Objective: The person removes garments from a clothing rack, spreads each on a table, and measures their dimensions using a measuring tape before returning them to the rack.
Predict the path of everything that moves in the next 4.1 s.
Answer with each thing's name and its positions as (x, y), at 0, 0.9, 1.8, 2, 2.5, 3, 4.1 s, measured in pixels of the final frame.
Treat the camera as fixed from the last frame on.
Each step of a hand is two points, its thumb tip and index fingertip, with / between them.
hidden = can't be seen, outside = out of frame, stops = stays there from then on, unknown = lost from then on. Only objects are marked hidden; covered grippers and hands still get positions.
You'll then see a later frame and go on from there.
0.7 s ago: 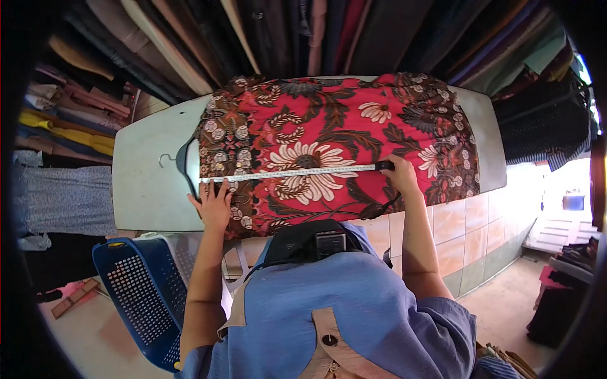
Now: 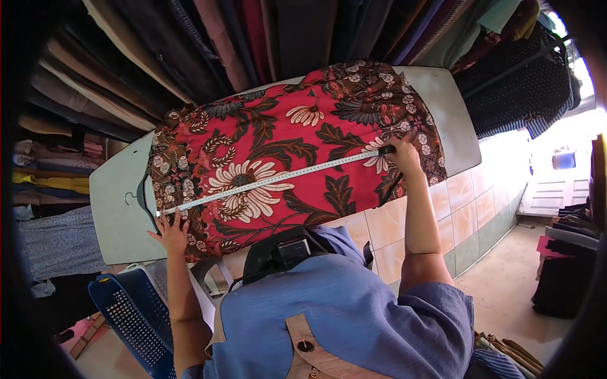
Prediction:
retractable measuring tape with black strap: (385, 151) (445, 138) (444, 140) (444, 140) (445, 140) (448, 138) (379, 162)
right hand: (389, 156)/(387, 145) (445, 142)/(445, 135) (448, 144)/(447, 135) (447, 144)/(447, 136) (448, 143)/(446, 135) (448, 144)/(447, 135) (376, 174)/(376, 162)

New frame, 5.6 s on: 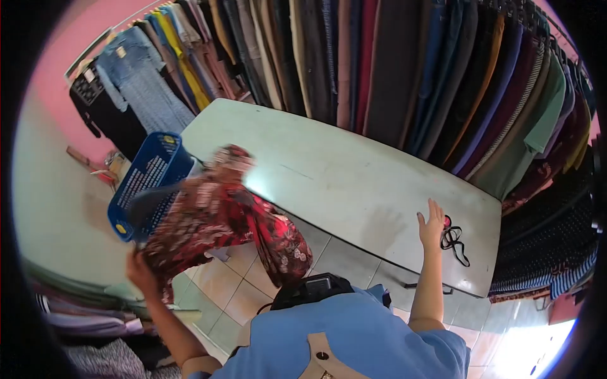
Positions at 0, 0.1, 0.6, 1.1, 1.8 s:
red floral batik garment on a black hanger: (220, 216) (219, 258) (263, 314) (379, 368) outside
left hand: (139, 252)/(136, 247) (163, 271)/(158, 266) (220, 323)/(214, 316) outside/(346, 377) (447, 369)/(457, 359)
right hand: (421, 216)/(432, 197) (379, 238)/(389, 217) (300, 345)/(302, 337) outside unknown

